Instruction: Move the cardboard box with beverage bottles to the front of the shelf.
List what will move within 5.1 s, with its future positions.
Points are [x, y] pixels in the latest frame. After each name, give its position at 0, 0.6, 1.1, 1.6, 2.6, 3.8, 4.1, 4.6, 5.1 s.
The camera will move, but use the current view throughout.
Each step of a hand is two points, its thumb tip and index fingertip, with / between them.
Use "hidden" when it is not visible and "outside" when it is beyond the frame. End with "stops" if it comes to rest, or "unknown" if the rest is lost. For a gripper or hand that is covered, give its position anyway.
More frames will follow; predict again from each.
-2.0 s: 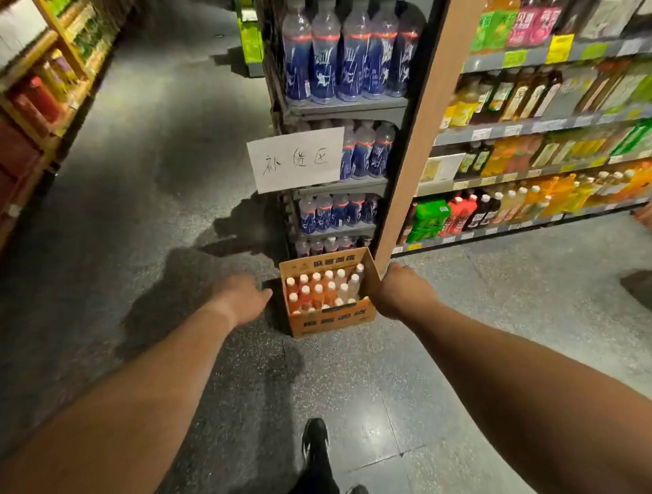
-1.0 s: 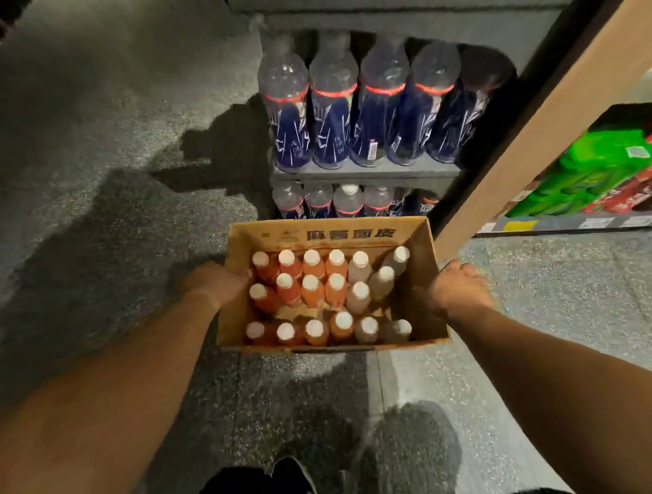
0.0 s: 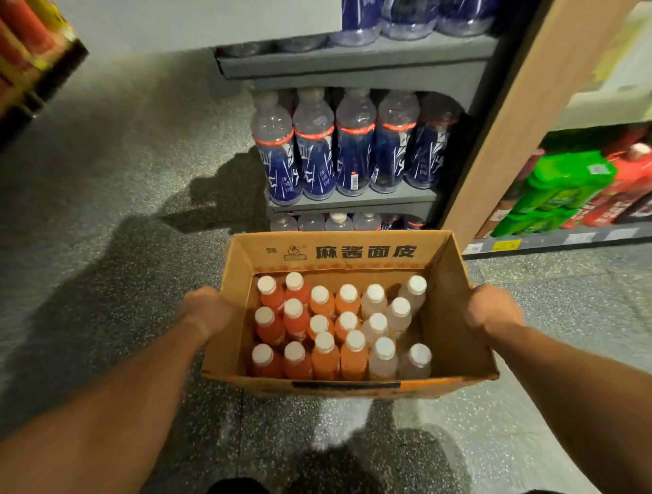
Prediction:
open cardboard box: [348, 313] [574, 331] hidden hidden hidden outside outside outside outside
cloudy white drink bottle: [415, 364] outside hidden hidden hidden hidden outside outside outside
cloudy white drink bottle: [374, 330] outside hidden hidden hidden outside outside outside outside
cloudy white drink bottle: [397, 318] outside hidden hidden hidden outside outside outside outside
cloudy white drink bottle: [373, 301] outside hidden hidden hidden outside outside outside outside
cloudy white drink bottle: [413, 294] outside hidden hidden hidden outside outside outside outside
left hand: [223, 304]/[221, 312] [255, 128]/[250, 166] unknown

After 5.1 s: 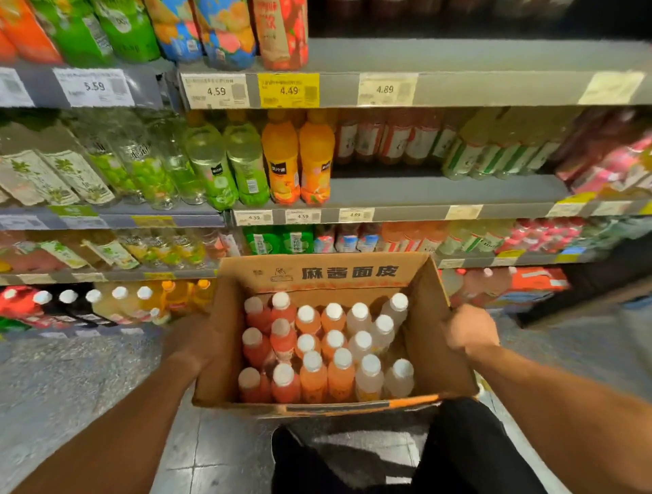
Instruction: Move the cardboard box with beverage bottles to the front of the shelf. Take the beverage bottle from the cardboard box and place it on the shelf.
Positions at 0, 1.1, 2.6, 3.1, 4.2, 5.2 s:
open cardboard box: [332, 336] [374, 360] [368, 356] stops
cloudy white drink bottle: [369, 379] [389, 385] [384, 382] [384, 382] [384, 382] [390, 367]
cloudy white drink bottle: [398, 379] [408, 385] [403, 382] [403, 382] [403, 382] [402, 364]
cloudy white drink bottle: [360, 347] [383, 365] [378, 359] stops
cloudy white drink bottle: [381, 334] [396, 355] [392, 350] stops
cloudy white drink bottle: [359, 319] [381, 346] [377, 339] stops
cloudy white drink bottle: [393, 312] [405, 342] hidden hidden [405, 335] [405, 335]
left hand: [215, 316]/[214, 338] [309, 367]/[307, 372] [343, 340]/[333, 344] [339, 360]/[330, 359] [390, 378]/[388, 375] [396, 369]/[393, 355]
right hand: [447, 326]/[452, 328] [436, 355]/[438, 360] [412, 344]/[413, 343] [397, 370]/[396, 364] [414, 373]/[412, 369] [405, 364]/[401, 356]

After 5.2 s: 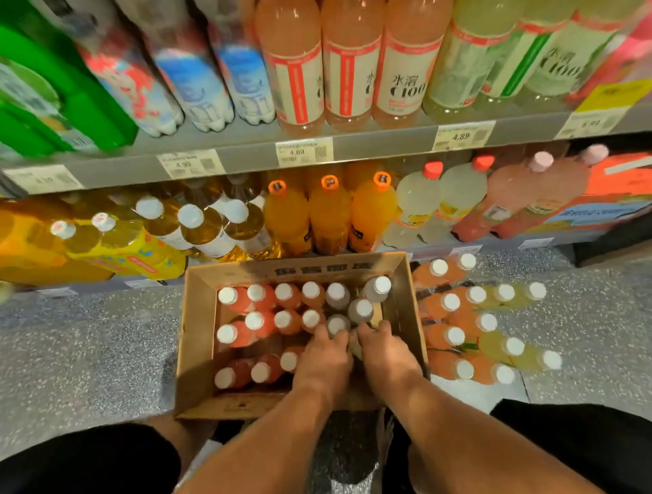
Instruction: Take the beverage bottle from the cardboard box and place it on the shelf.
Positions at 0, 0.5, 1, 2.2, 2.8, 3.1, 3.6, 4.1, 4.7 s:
cloudy white drink bottle: [360, 346] [387, 382] hidden hidden hidden hidden hidden hidden hidden
left hand: [349, 356]/[346, 331] [337, 351]/[352, 304] unknown
right hand: [365, 348]/[360, 333] [403, 350]/[389, 328] unknown

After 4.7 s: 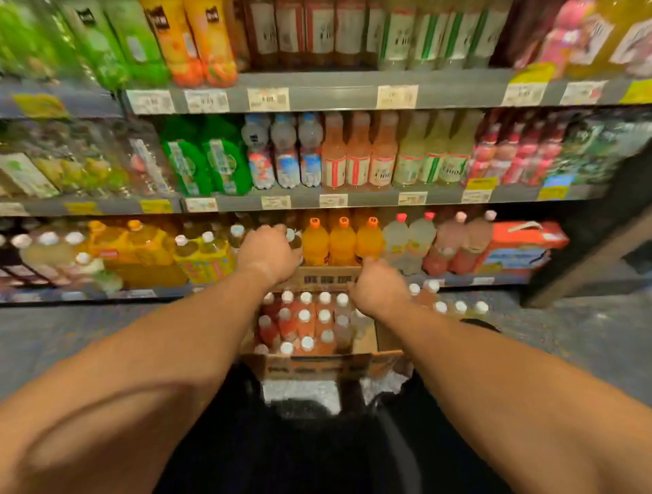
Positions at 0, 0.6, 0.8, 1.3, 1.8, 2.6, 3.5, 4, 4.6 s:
cloudy white drink bottle: [342, 331] [342, 331] [342, 331] [346, 328] [346, 318] [346, 228] outside outside outside
cloudy white drink bottle: hidden [360, 308] [360, 308] [357, 312] [356, 305] [382, 218] outside outside outside
left hand: [299, 247]/[282, 241] [344, 295]/[337, 289] [345, 305]/[339, 299] [350, 328]/[350, 322] [347, 303]/[350, 301] [358, 205]/[347, 184] outside outside outside
right hand: [354, 282]/[364, 271] [367, 296]/[375, 288] [367, 302]/[374, 289] [362, 315]/[362, 301] [362, 297]/[362, 299] [385, 195]/[400, 179] outside outside outside

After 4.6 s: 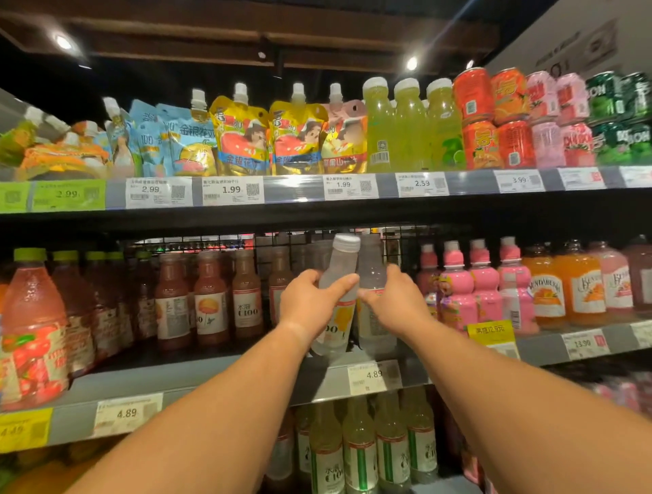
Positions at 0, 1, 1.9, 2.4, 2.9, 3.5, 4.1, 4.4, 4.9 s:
left hand: [356, 274]/[333, 275] [341, 313]/[318, 300] [313, 308]/[292, 289] [255, 456]/[230, 411] outside outside outside outside outside
right hand: [358, 289]/[382, 271] [368, 317]/[387, 296] [384, 321]/[405, 304] [288, 462]/[332, 420] outside outside outside outside outside

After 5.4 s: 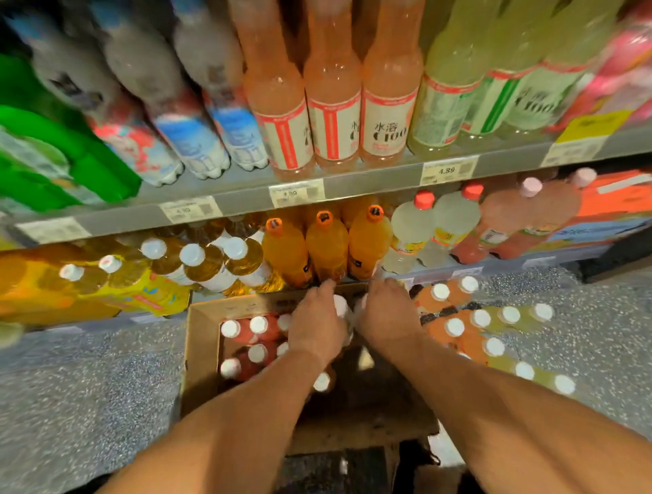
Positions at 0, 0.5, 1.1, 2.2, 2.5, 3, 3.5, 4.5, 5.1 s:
cloudy white drink bottle: [342, 319] [326, 267] hidden hidden hidden hidden hidden hidden hidden
cloudy white drink bottle: [363, 314] [467, 245] hidden hidden hidden hidden hidden hidden hidden
left hand: [342, 315]/[335, 283] [416, 174]/[372, 69] unknown
right hand: [366, 302]/[373, 285] [463, 146]/[527, 59] unknown

